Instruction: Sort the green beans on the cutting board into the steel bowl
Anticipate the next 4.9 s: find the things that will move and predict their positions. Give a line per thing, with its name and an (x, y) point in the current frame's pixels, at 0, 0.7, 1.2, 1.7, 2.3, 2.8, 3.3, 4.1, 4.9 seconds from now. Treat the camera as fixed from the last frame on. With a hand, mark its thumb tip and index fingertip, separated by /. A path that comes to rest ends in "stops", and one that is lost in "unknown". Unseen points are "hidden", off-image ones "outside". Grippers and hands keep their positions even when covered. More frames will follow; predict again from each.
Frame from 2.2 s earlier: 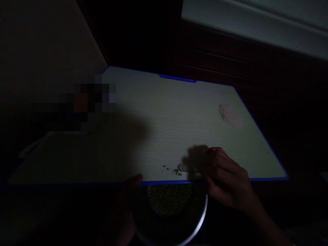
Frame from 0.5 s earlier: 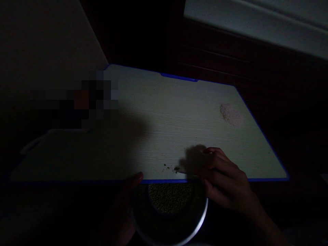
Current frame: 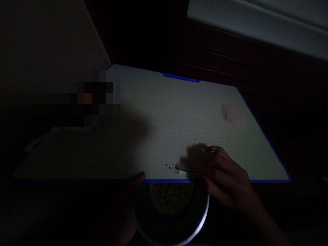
small metal spoon: (190, 170) (190, 170) (193, 162) (195, 166) (198, 171) (198, 176) (196, 177) (192, 172) (192, 179)
right hand: (203, 177)/(196, 177) (209, 178)/(202, 178) (208, 171)/(202, 169) (209, 175)/(203, 171) (215, 178)/(209, 178) (214, 185)/(207, 184) (210, 185)/(204, 184) (205, 179)/(198, 180) (208, 184)/(200, 184)

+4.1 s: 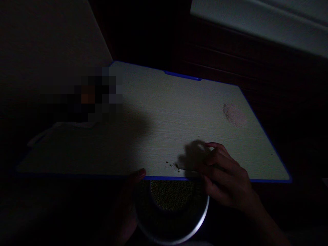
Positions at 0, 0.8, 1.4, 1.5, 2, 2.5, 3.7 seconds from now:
small metal spoon: (191, 169) (191, 176) (190, 167) (189, 164) (190, 174) (191, 168) (183, 168)
right hand: (203, 177)/(197, 177) (206, 182)/(199, 182) (204, 175)/(198, 175) (203, 172)/(197, 172) (204, 180)/(199, 178) (205, 176)/(200, 176) (196, 175)/(190, 174)

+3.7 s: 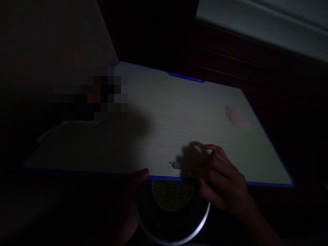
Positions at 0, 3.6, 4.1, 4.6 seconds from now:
small metal spoon: (186, 169) (193, 160) (195, 161) (195, 169)
right hand: (199, 176)/(193, 175) (210, 168)/(202, 163) (212, 170)/(206, 166) (210, 175)/(204, 173)

